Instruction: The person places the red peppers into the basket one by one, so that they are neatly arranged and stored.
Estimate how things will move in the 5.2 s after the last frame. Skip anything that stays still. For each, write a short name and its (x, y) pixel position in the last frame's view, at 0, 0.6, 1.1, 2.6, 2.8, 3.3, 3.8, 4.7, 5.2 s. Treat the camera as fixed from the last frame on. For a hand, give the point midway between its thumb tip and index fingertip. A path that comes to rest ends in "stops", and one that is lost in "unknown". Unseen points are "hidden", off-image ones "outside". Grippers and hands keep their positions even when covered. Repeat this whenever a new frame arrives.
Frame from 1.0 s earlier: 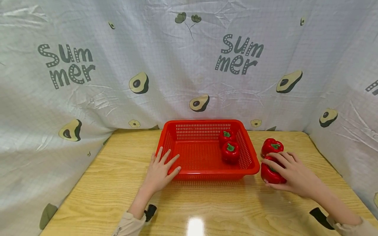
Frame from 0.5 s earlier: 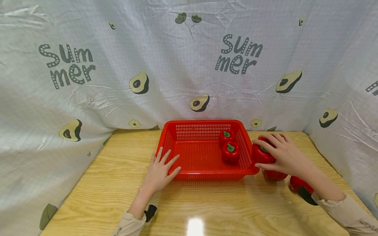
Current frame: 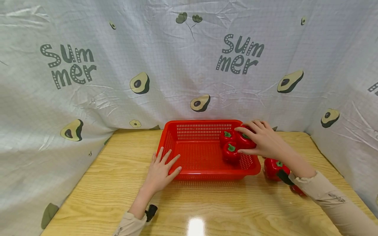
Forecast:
red bell pepper: (246, 137) (228, 127) (217, 125) (213, 134) (212, 137) stops
right hand: (234, 141) (217, 127) (208, 125) (202, 137) (202, 139) (204, 140) (205, 140) (205, 138) (206, 136)

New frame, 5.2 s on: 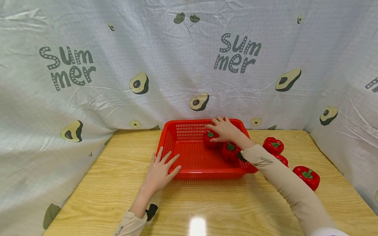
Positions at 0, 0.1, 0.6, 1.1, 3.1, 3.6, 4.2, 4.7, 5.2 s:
right hand: (205, 135) (206, 135) (211, 138) (217, 146) (295, 171) (294, 170) (292, 174) stops

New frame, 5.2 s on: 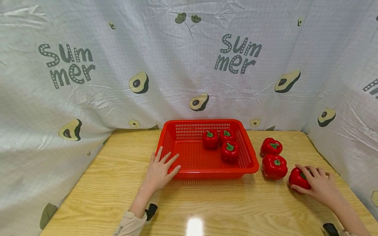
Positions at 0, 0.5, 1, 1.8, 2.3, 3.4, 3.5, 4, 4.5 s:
red bell pepper: (302, 179) (303, 180) (305, 178) (293, 166) (276, 158) (231, 141) (229, 140) (217, 137) (212, 138)
right hand: (291, 178) (292, 179) (294, 176) (282, 167) (264, 158) (223, 142) (220, 141) (208, 140) (202, 142)

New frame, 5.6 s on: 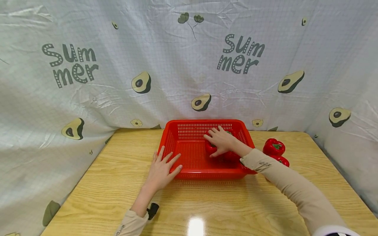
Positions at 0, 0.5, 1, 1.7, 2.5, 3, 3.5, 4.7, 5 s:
right hand: (204, 147) (205, 151) (205, 151) (205, 150) (207, 149) (217, 149) (233, 154) (273, 163) (273, 165)

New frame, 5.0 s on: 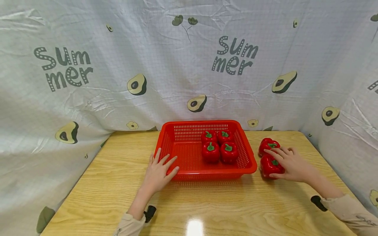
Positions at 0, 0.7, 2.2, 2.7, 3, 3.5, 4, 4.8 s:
red bell pepper: (272, 167) (272, 167) (272, 163) (267, 155) (265, 150) (261, 141) (251, 137) (223, 135)
right hand: (265, 164) (263, 166) (262, 163) (257, 155) (255, 151) (252, 142) (241, 138) (213, 135)

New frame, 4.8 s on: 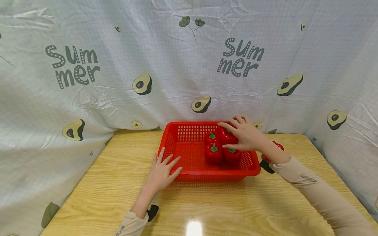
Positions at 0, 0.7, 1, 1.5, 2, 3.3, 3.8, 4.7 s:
red bell pepper: (227, 136) (212, 133) (207, 132) (201, 132) (198, 133) (197, 138) stops
right hand: (218, 136) (202, 133) (197, 131) (191, 130) (188, 132) (188, 137) stops

